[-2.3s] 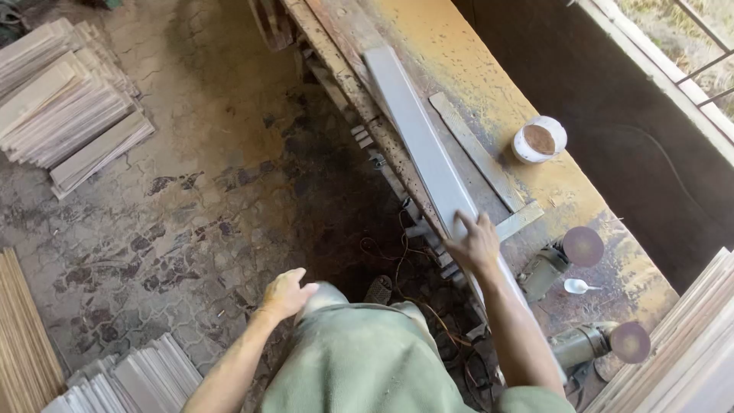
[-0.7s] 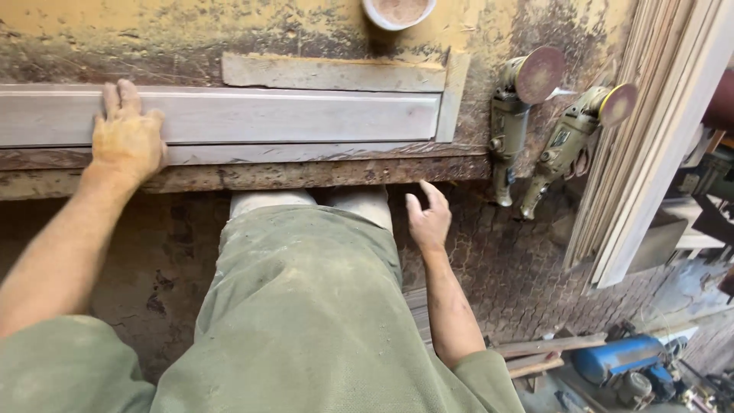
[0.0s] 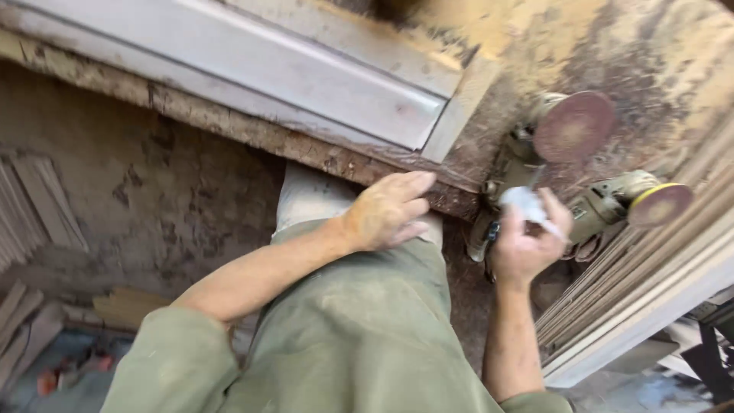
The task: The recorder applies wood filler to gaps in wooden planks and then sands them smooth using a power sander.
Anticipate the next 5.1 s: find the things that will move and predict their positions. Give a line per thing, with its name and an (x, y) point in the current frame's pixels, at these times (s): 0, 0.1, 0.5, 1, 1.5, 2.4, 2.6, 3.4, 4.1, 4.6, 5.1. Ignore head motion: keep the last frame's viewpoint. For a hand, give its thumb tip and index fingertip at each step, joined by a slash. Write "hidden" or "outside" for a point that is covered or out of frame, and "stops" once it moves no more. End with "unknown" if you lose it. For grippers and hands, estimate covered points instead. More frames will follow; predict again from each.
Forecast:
small white glue bottle: (524, 205) (423, 196) (320, 125) (307, 112) (311, 117) (310, 118) (318, 119) (377, 136) (392, 150) (376, 146) (375, 168)
left hand: (426, 223)/(422, 204) (421, 215)/(417, 207) (341, 140)/(335, 138) (340, 130)/(325, 135) (342, 135)/(327, 139) (326, 134)/(317, 121) (329, 134)/(321, 119) (385, 146)/(375, 143) (397, 160)/(388, 150) (385, 155)/(372, 146) (362, 173)/(358, 172)
right hand: (503, 195)/(540, 183) (422, 209)/(448, 191) (443, 88)/(440, 66) unknown

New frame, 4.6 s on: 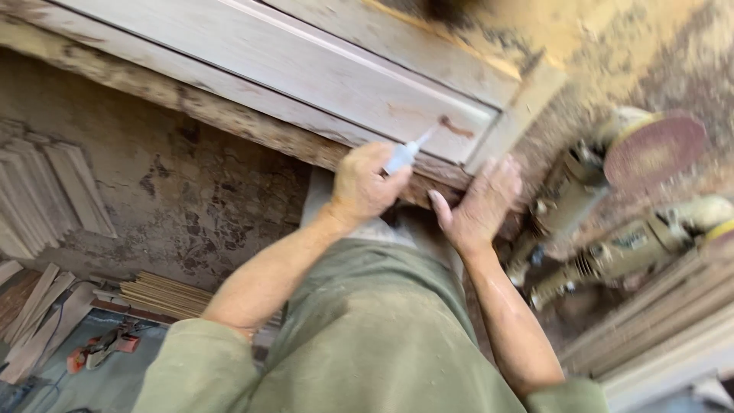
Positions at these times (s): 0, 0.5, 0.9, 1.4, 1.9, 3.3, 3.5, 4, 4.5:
small white glue bottle: (401, 157) (410, 181) (496, 137) (616, 96) (573, 72) (174, 121) (152, 87) (133, 83) (95, 77)
left hand: (412, 168)/(397, 157) (387, 191)/(383, 189) (328, 166)/(330, 164) (298, 177)/(291, 171) (337, 232)/(336, 209) (176, 124)/(158, 139) (146, 88)/(141, 105) (121, 83)/(141, 98) (88, 70)/(102, 96)
right hand: (427, 195)/(489, 160) (391, 191)/(401, 170) (485, 139)/(477, 138) (598, 97)/(611, 107) (516, 186)/(594, 187) outside outside (172, 33)/(170, 33) (156, 83)/(156, 11)

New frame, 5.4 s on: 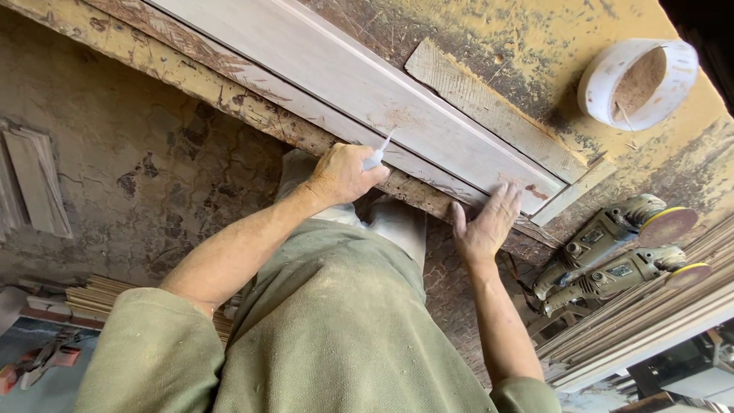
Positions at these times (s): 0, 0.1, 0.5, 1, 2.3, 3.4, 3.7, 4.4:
small white glue bottle: (373, 159) (373, 160) (378, 163) (482, 228) (660, 284) stops
olive power sander with maroon disc: (599, 239) (599, 239) (599, 239) (599, 239) (559, 286) (500, 271) (500, 267) (517, 278)
left hand: (385, 172)/(369, 172) (384, 173)/(369, 172) (389, 172)/(368, 174) (459, 225)/(459, 208) (503, 305)/(498, 295) (461, 310)/(438, 302) (462, 309)/(442, 301) (468, 311)/(440, 287)
right hand: (452, 203)/(504, 183) (454, 216)/(503, 199) (441, 216)/(488, 202) (550, 256)/(607, 274) (544, 299)/(570, 291) (499, 293)/(500, 272) (491, 283)/(493, 266) (509, 283)/(501, 278)

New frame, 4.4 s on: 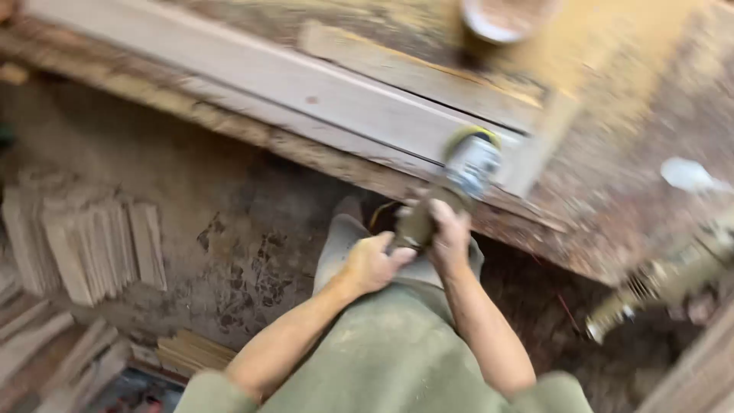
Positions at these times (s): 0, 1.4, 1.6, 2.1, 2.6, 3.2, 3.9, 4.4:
olive power sander with maroon disc: (447, 195) (632, 186) (641, 200) stops
olive power sander with worn yellow-rimmed disc: (677, 273) (677, 273) (677, 273) (638, 315) (431, 322) (299, 184) (438, 180) (475, 180)
left hand: (412, 253)/(394, 243) (502, 287)/(490, 263) (452, 259)/(439, 253) (452, 276)/(440, 266) (342, 378)/(361, 346) (296, 268)/(284, 254) (420, 210)/(416, 207) (452, 211)/(436, 197)
right hand: (428, 195)/(426, 197) (579, 186)/(648, 175) (642, 207)/(691, 212) (608, 315)/(642, 305) (398, 361)/(414, 287) (252, 216)/(283, 194) (420, 195)/(436, 176) (464, 192)/(475, 175)

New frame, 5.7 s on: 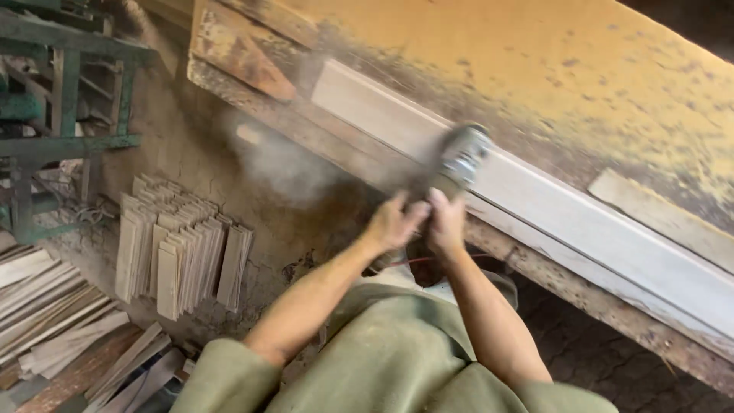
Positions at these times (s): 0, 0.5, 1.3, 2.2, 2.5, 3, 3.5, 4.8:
olive power sander with worn yellow-rimmed disc: (450, 178) (329, 133) (687, 366) (277, 127) (383, 174) (717, 397) (480, 247) (648, 383)
left hand: (428, 208)/(414, 203) (311, 161)/(316, 163) (688, 394)/(648, 353) (261, 149)/(275, 156) (365, 203)/(368, 196) outside/(680, 381) (465, 273)/(443, 256) outside/(573, 371)
right hand: (430, 184)/(434, 177) (310, 147)/(326, 142) (692, 379)/(662, 345) (260, 138)/(282, 132) (358, 180)/(377, 178) (731, 412)/(698, 384) (465, 260)/(469, 247) (648, 398)/(647, 375)

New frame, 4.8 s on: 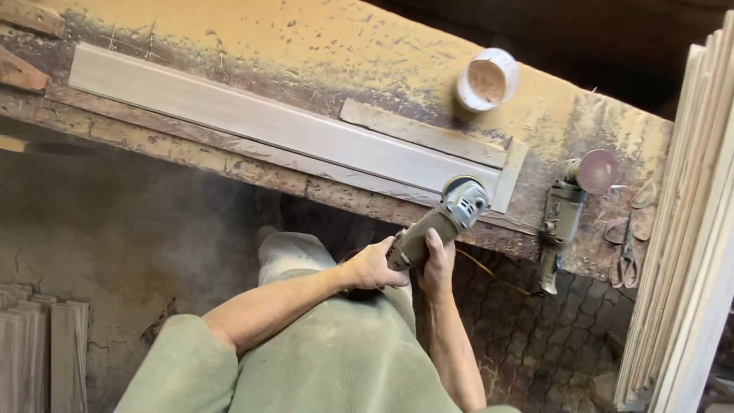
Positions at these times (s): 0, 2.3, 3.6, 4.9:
olive power sander with worn yellow-rimmed disc: (436, 227) (414, 270) (572, 243) (572, 243)
long pale wooden plank: (705, 287) (705, 287) outside (318, 199)
left hand: (412, 288)/(402, 249) (110, 69)/(94, 95) (370, 236)/(348, 229) (279, 196)/(273, 198)
right hand: (431, 229)/(432, 221) (386, 269)/(417, 279) (675, 335)/outside (398, 252)/(397, 218)

